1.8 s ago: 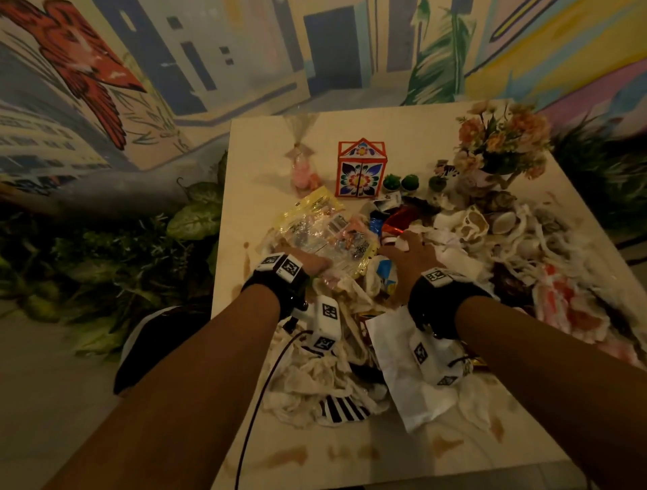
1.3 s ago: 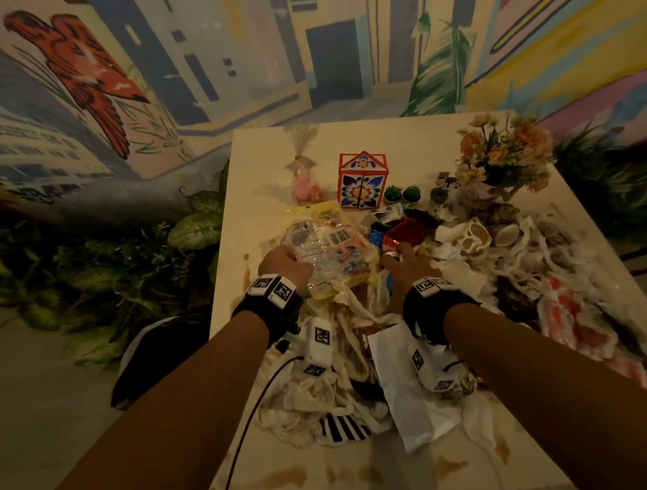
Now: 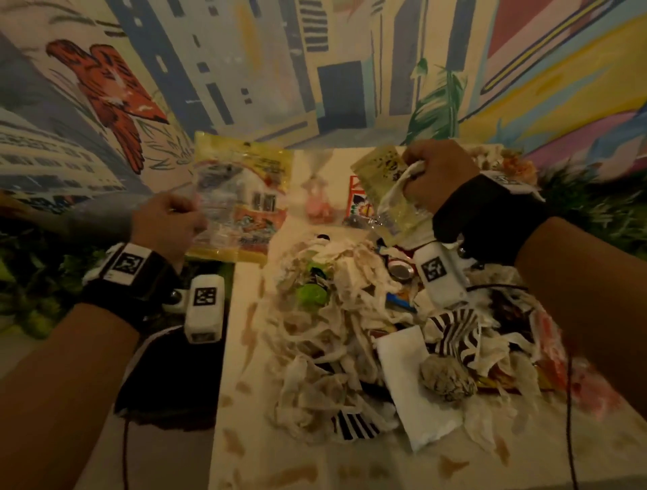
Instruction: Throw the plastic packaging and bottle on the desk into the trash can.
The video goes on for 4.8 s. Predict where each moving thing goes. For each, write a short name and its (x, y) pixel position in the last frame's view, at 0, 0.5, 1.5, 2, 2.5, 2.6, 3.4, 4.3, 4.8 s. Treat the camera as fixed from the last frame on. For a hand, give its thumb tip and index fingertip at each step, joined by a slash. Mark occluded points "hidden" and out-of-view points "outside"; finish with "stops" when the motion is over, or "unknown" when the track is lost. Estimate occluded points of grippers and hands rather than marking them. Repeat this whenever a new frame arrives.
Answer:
clear and yellow plastic bag: (239, 198) (94, 310) (139, 382) (139, 382) hidden hidden hidden hidden hidden
pale yellow plastic packet: (388, 192) (141, 250) (171, 350) (146, 354) hidden hidden hidden hidden hidden
bunch of white tissue strips: (313, 328) (313, 328) (313, 328) (313, 328) (313, 328) (313, 328) (313, 328) (297, 318) (300, 290)
bunch of crumpled white tissues: (356, 283) (356, 283) (356, 283) (356, 283) (356, 283) (356, 283) (356, 283) (341, 290) (351, 289)
left hand: (212, 218)/(202, 219) (61, 334)/(57, 327) (118, 368)/(118, 374) (90, 358)/(92, 363) (187, 282)/(184, 279) (222, 288)/(218, 281) (307, 360)/(309, 321) (287, 316)/(285, 310) (307, 296)/(298, 293)
right hand: (411, 178)/(402, 177) (172, 231)/(160, 234) (176, 344)/(183, 344) (160, 335)/(170, 329) (252, 308)/(257, 304) (306, 307)/(311, 304) (354, 333)/(362, 308) (330, 343)/(325, 304) (359, 300)/(361, 273)

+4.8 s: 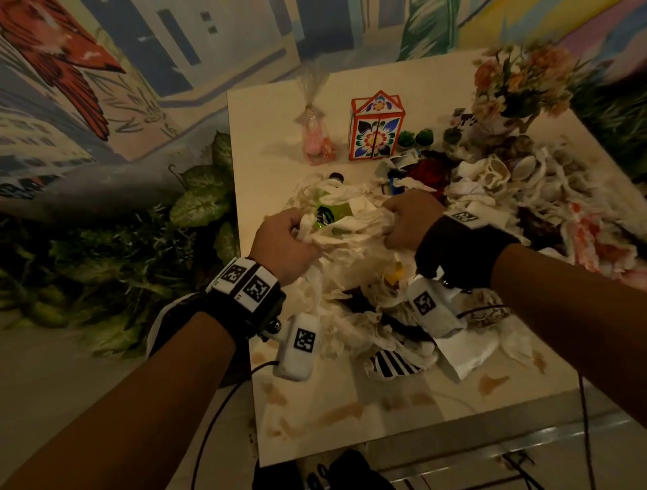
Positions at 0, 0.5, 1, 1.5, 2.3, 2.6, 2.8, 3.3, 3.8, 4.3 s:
bunch of white tissue strips: (318, 234) (298, 168) (253, 154) (131, 192) (179, 322) (190, 326) (200, 329) stops
bunch of crumpled white tissues: (370, 227) (406, 220) (387, 198) (204, 214) (205, 330) (213, 330) (220, 328) stops
left hand: (328, 239)/(319, 237) (297, 181)/(299, 161) (250, 173)/(245, 157) (110, 198)/(109, 190) (158, 329)/(161, 322) (180, 330)/(175, 323) (165, 326)/(161, 318) (192, 234)/(191, 235) (334, 214)/(310, 191) (335, 229)/(310, 206)
right hand: (383, 237)/(380, 208) (421, 181)/(403, 189) (402, 151)/(387, 161) (202, 167)/(166, 177) (196, 306)/(203, 305) (200, 322)/(214, 311) (184, 315)/(193, 313) (241, 247)/(243, 244) (370, 243)/(372, 205) (345, 246)/(357, 210)

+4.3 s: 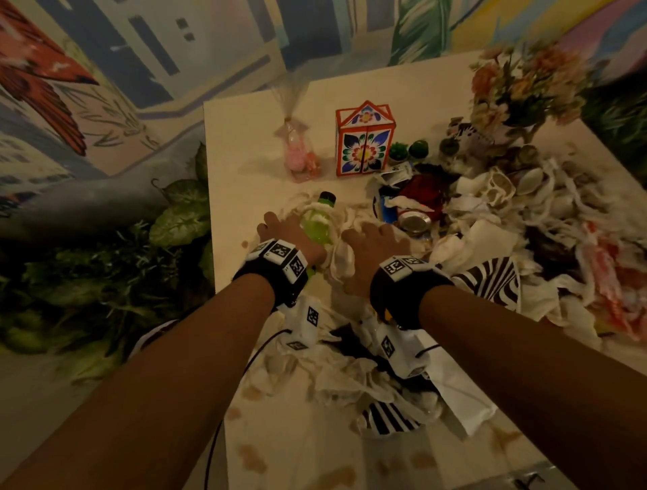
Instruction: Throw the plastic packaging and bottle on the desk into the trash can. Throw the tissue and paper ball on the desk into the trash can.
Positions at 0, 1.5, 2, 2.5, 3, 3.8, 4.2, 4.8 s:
green plastic bottle: (317, 222) (261, 190) (99, 205) (70, 311) (140, 366) (118, 395) hidden hidden
rounded white tissue wad: (344, 253) (406, 161) (302, 156) (102, 260) (171, 348) (135, 362) hidden hidden
left hand: (321, 256)/(293, 228) (278, 228)/(248, 217) (138, 229)/(132, 225) (99, 325)/(88, 328) (147, 377)/(134, 368) (114, 339)/(116, 340) (189, 278)/(186, 278) (271, 392)/(298, 316)
right hand: (332, 277)/(345, 234) (387, 179)/(402, 132) (284, 174)/(295, 127) (102, 276)/(109, 238) (156, 357)/(178, 334) (145, 337)/(156, 328) (284, 301)/(282, 295) (351, 425)/(343, 327)

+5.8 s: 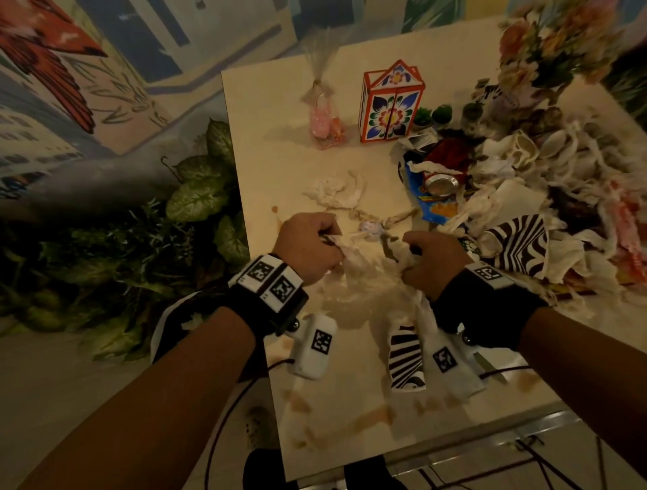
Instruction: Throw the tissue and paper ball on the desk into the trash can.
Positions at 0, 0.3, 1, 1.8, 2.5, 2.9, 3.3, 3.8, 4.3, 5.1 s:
large crumpled white tissue: (354, 268) (336, 242) (334, 239) (159, 167) (152, 310) (196, 331) (219, 319) (198, 326) stops
white tissue with black strip: (404, 258) (385, 207) (421, 233) (299, 156) (232, 294) (218, 322) (241, 312) (212, 320) hidden hidden
small torn white tissue: (339, 190) (339, 190) (339, 190) (339, 190) (339, 190) (339, 190) (339, 190) (339, 190) (339, 190) (354, 192)
left hand: (337, 254)/(337, 247) (313, 233)/(314, 229) (317, 224)/(318, 222) (160, 203)/(158, 173) (144, 326)/(136, 318) (182, 334)/(182, 335) (214, 337)/(211, 322) (188, 344)/(184, 319) (169, 270)/(168, 267) (373, 247)/(351, 200)
right hand: (402, 273)/(399, 254) (380, 221)/(378, 200) (417, 221)/(414, 189) (277, 154)/(271, 126) unknown

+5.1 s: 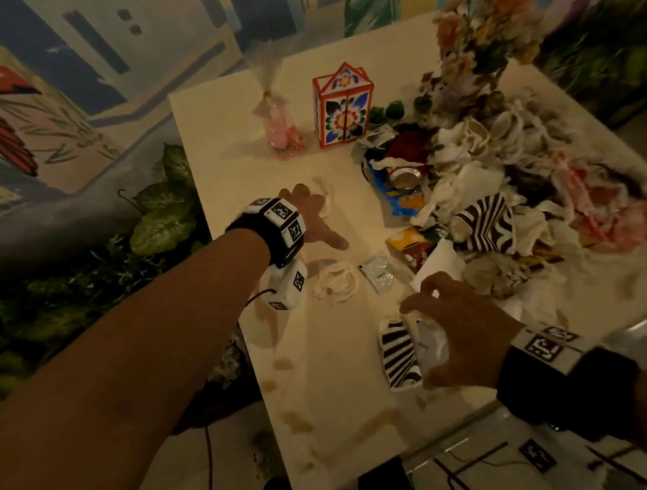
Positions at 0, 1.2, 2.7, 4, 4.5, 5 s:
small torn white tissue: (321, 197) (341, 264) (341, 269) (88, 375) (163, 371) (161, 369)
flattened zebra-striped paper cup: (399, 354) (399, 354) (396, 360) (148, 348) (210, 363) (201, 361)
left hand: (349, 249)/(320, 206) (325, 271)/(326, 268) (324, 269)/(326, 267) (116, 379)/(103, 382) (179, 382)/(173, 373) (186, 376)/(184, 373)
right hand: (418, 391)/(394, 309) (372, 287)/(365, 281) (403, 357)/(389, 325) (163, 340)/(147, 341) (209, 355)/(213, 348) (196, 374)/(206, 348)

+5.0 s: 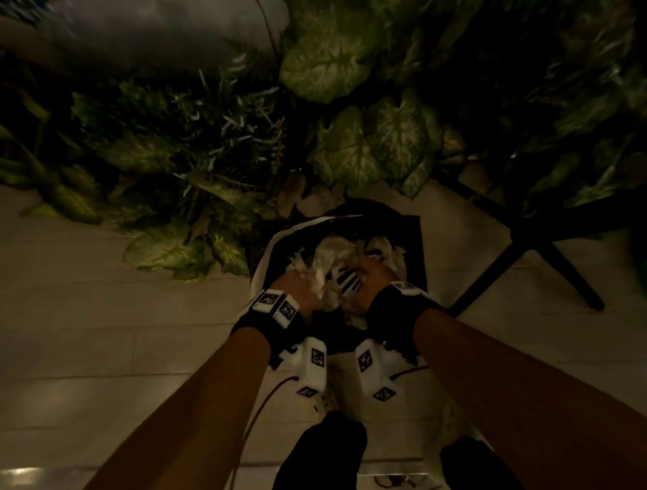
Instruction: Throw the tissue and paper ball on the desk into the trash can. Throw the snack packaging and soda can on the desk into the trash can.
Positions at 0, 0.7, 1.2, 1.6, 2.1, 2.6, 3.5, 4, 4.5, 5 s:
flat white paper napkin: outside outside outside outside outside hidden (385, 242) (317, 265) (323, 268) (330, 263)
crumpled brown paper ball: outside outside outside outside outside hidden (600, 118) (375, 271) (359, 278) hidden
left hand: (323, 293)/(313, 284) outside unknown
right hand: (345, 298)/(355, 264) outside unknown

